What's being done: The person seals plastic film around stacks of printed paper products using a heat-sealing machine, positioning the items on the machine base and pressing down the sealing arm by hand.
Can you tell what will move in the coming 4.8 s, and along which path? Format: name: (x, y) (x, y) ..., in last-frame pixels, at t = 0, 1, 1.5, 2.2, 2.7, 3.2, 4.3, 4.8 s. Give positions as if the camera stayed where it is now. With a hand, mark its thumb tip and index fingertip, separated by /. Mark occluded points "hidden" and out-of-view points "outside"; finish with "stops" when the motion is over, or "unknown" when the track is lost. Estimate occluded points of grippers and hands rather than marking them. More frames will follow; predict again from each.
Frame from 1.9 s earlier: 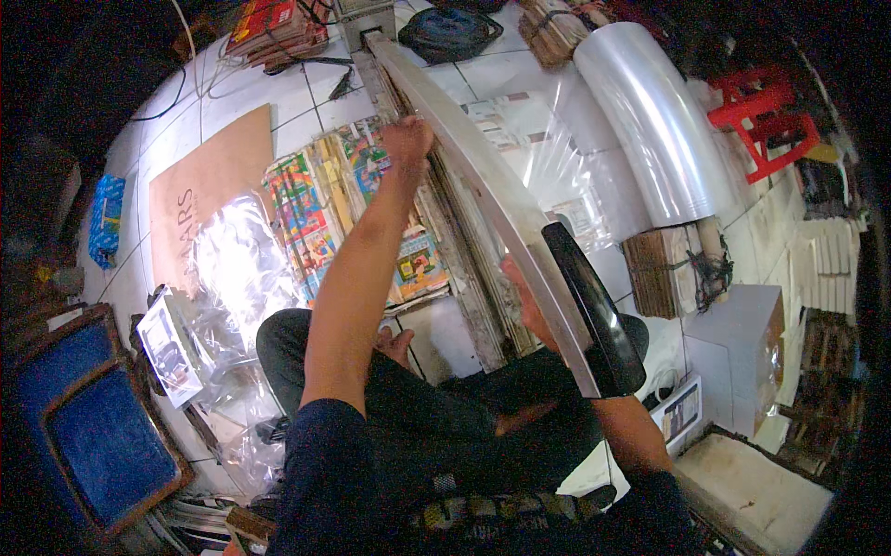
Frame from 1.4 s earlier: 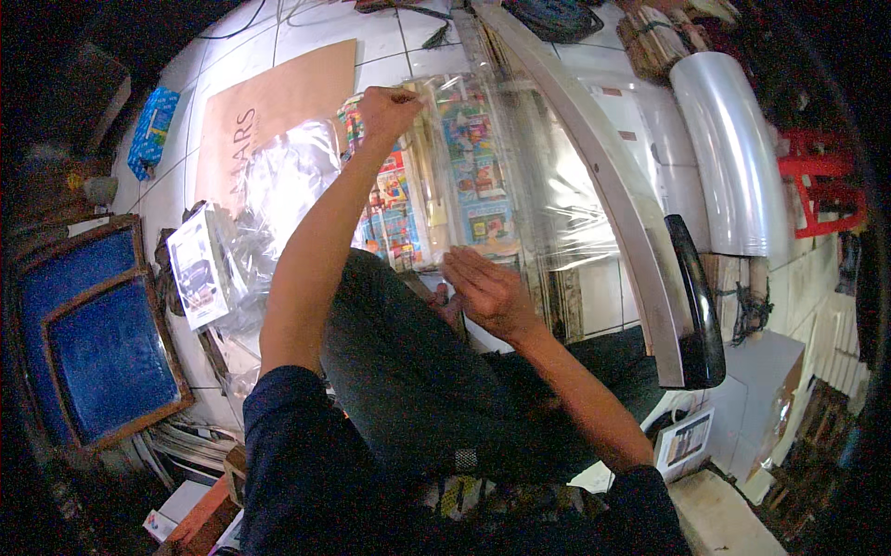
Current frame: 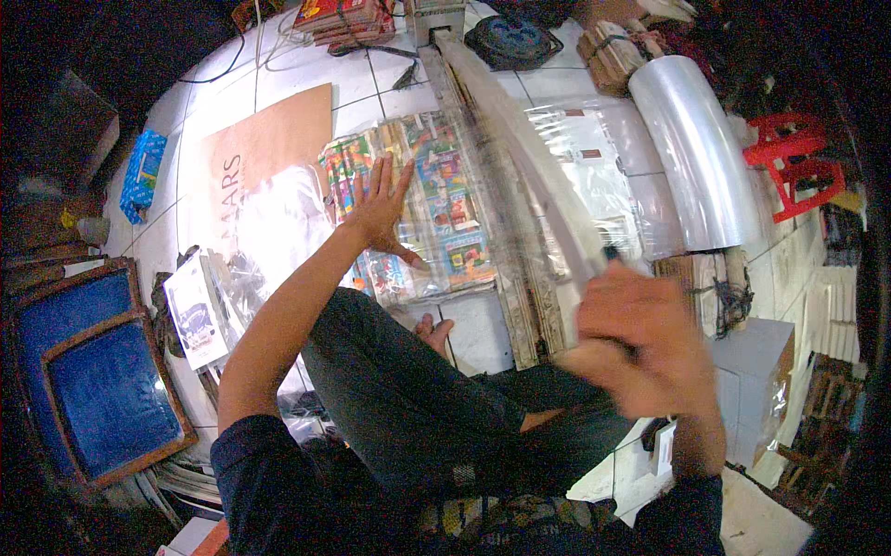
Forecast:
heat sealer arm with black handle: (540, 174) (564, 196) (504, 182) (569, 194) stops
clear plastic film sheet: (425, 208) (421, 204) (419, 207) (285, 249) (275, 249) stops
clear plastic film sheet: hidden hidden (588, 208) (588, 208) (579, 198) (556, 194) (434, 208) (427, 209)
left hand: (417, 267)/(408, 162) (382, 279)/(399, 182) (380, 266)/(400, 181) (239, 256)/(248, 242) (395, 240)/(405, 208) (512, 132)/(511, 139) (384, 184)/(372, 148) (415, 271)/(404, 164)
right hand: (573, 354)/(601, 349) (615, 351)/(608, 353) (509, 354)/(527, 358) (716, 276)/(648, 298) (554, 278)/(557, 253) (547, 283)/(539, 271) (399, 311)/(388, 298) (560, 203)/(549, 191)

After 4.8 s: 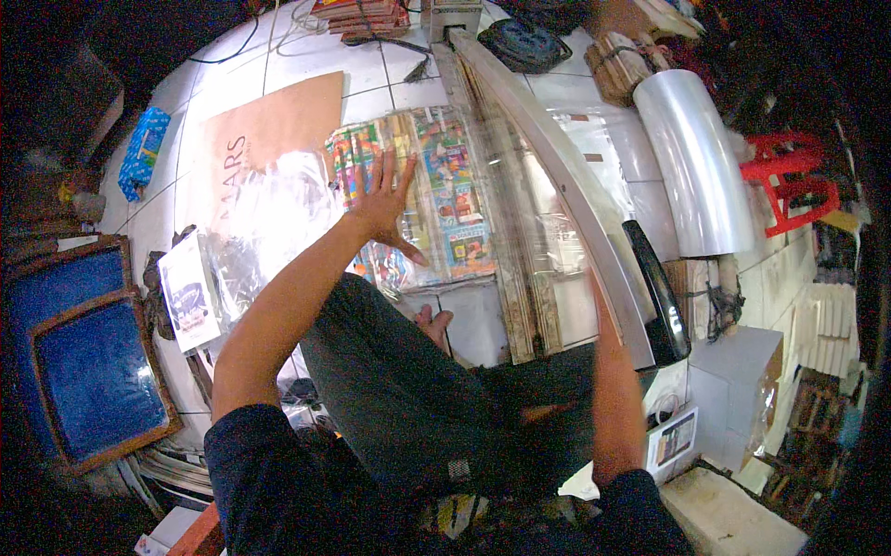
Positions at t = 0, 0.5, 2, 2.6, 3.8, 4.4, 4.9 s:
heat sealer arm with black handle: (571, 183) (520, 168) (559, 176) stops
clear plastic film sheet: (429, 202) (421, 201) (281, 230) (278, 223) stops
clear plastic film sheet: hidden (597, 190) (597, 190) (576, 180) (564, 191) stops
left hand: (415, 262)/(411, 156) (413, 265)/(409, 158) (340, 192)/(339, 190) (428, 156)/(404, 130) (423, 170)/(397, 142) (421, 169)/(398, 138) (412, 164)/(394, 133)
right hand: (566, 200)/(555, 188) (509, 352)/(536, 350) (654, 247)/(655, 234) (619, 176)/(621, 164) (534, 58)/(513, 30) (555, 80)/(548, 46) (748, 266)/(742, 267)

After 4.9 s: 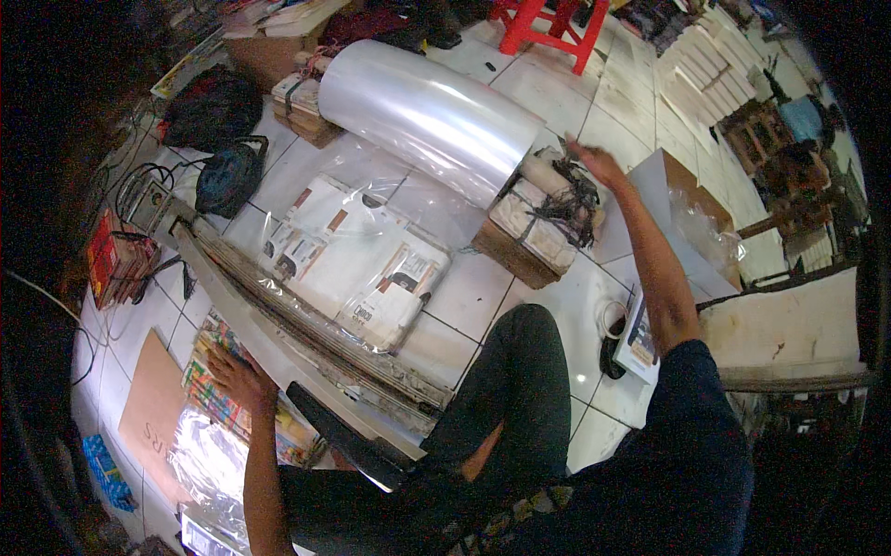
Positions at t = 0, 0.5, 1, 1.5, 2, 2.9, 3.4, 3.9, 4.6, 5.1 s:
heat sealer arm with black handle: (265, 350) (265, 350) (265, 350) (265, 350) (265, 350) (265, 350) (265, 350) (265, 350) (287, 326) (275, 386)
roll of clear plastic film: (432, 118) (432, 118) (432, 118) (432, 118) (432, 118) (389, 149) (384, 149) (400, 138) stops
clear plastic film sheet: (348, 264) (348, 264) (348, 264) (356, 257) (351, 262) (275, 374) (270, 377) (270, 373) (271, 379) (261, 390)
left hand: (245, 350)/(215, 342) (245, 348)/(215, 344) (249, 349)/(218, 344) (247, 357)/(233, 351) (304, 289)/(329, 268) (216, 364)/(180, 344) (215, 372)/(179, 370) (302, 413)/(232, 355) (302, 418)/(230, 357) (278, 436)/(218, 387)
right hand: (568, 135)/(568, 138) (548, 152)/(556, 144) (559, 152)/(563, 146) (413, 339)/(392, 321) (392, 354)/(380, 332) (328, 466)/(307, 460) (326, 465)/(308, 462) (320, 448)/(301, 438) (403, 454)/(416, 433) (396, 459)/(414, 448)

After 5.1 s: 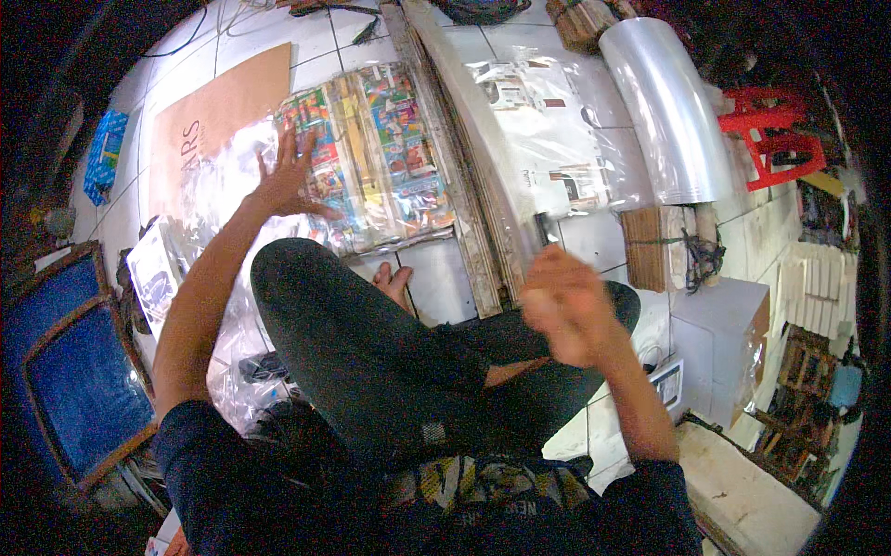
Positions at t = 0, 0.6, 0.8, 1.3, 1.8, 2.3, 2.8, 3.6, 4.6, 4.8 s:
heat sealer arm with black handle: (490, 146) (529, 128) (529, 128) (529, 128) (529, 128) (529, 128) (529, 128) (461, 120) (527, 132) (527, 132)
clear plastic film sheet: (348, 167) (246, 220) (229, 201) (229, 201) (229, 201) (229, 201) (229, 201) (229, 201) hidden hidden
clear plastic film sheet: (543, 139) (538, 145) (537, 142) (485, 144) (392, 159) (379, 159) (389, 156) hidden (231, 214) (226, 197)
left hand: (324, 218)/(311, 132) (187, 215)/(197, 171) (450, 173)/(446, 200) (420, 78)/(416, 86) (337, 109)/(324, 104) (329, 116)/(299, 106) (381, 206)/(365, 110) unknown
right hand: (512, 305)/(528, 310) (528, 238)/(528, 209) (541, 225)/(548, 206) (474, 240)/(460, 225) (373, 271)/(354, 252) (365, 273)/(349, 256) (352, 276)/(343, 265) (463, 307)/(492, 299) (527, 241)/(535, 208) (538, 230)/(546, 205)

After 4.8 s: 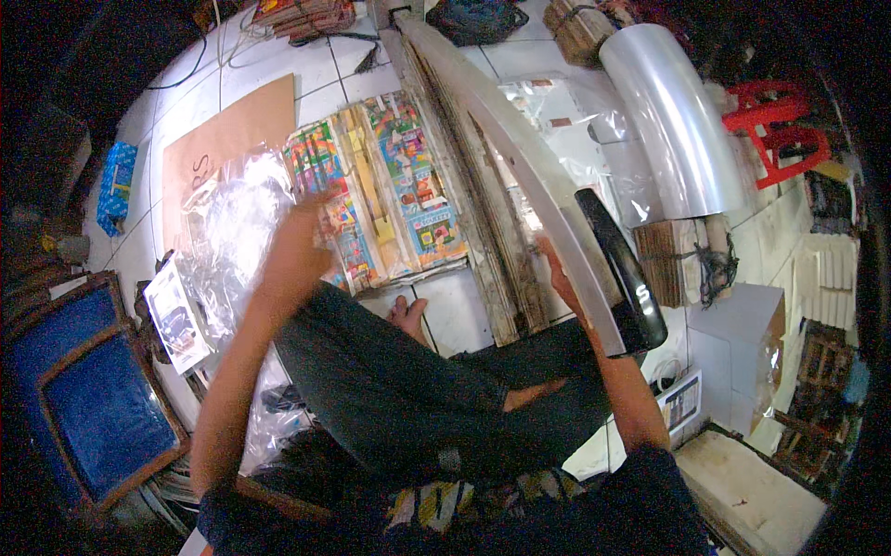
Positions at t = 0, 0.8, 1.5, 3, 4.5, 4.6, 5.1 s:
heat sealer arm with black handle: (532, 170) (532, 170) (532, 170) (471, 155) (529, 167) stops
clear plastic film sheet: (550, 160) (510, 173) (398, 188) (387, 195) (240, 236) stops
clear plastic film sheet: hidden hidden hidden (546, 158) (552, 161) (544, 167) (431, 182)
left hand: (323, 247)/(331, 191) (445, 111)/(444, 115) (338, 157)/(322, 152) (392, 250)/(368, 150) (473, 93)/(488, 94) (447, 92)/(452, 94) (363, 127)/(354, 128)
right hand: (551, 255)/(558, 229) (513, 265)/(507, 255) (382, 305)/(361, 284) (487, 345)/(509, 333) (561, 241)/(552, 228) (543, 236)/(533, 227) (417, 291)/(402, 272)

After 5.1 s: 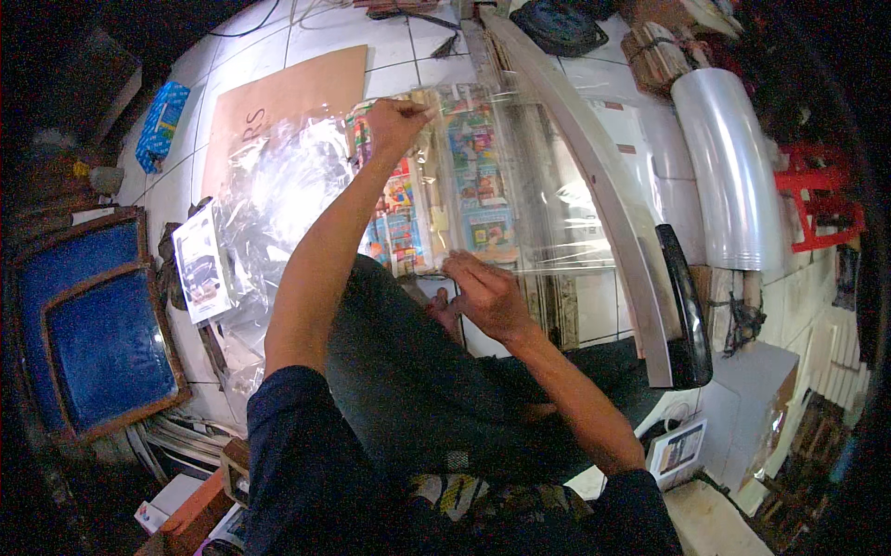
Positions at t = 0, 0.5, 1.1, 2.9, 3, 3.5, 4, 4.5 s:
roll of clear plastic film: (729, 164) (723, 166) (731, 169) (731, 169) (731, 169) (731, 169) (726, 169) (712, 164)
clear plastic film sheet: (494, 181) (450, 182) (454, 179) (296, 211) (281, 198) stops
clear plastic film sheet: hidden hidden hidden (612, 187) (603, 187) (603, 187) (483, 180) (447, 186)
left hand: (433, 113)/(422, 111) (395, 124)/(371, 122) (442, 236)/(444, 135) (269, 188)/(282, 163) (390, 198)/(400, 174) (534, 93)/(538, 103) (433, 107)/(417, 105) (403, 122)/(372, 113)
right hand: (460, 286)/(449, 264) (418, 291)/(401, 270) (399, 283)/(393, 274) (581, 282)/(584, 252) (591, 272)/(599, 239) (593, 274)/(591, 247) (451, 293)/(436, 272) (418, 294)/(403, 278)

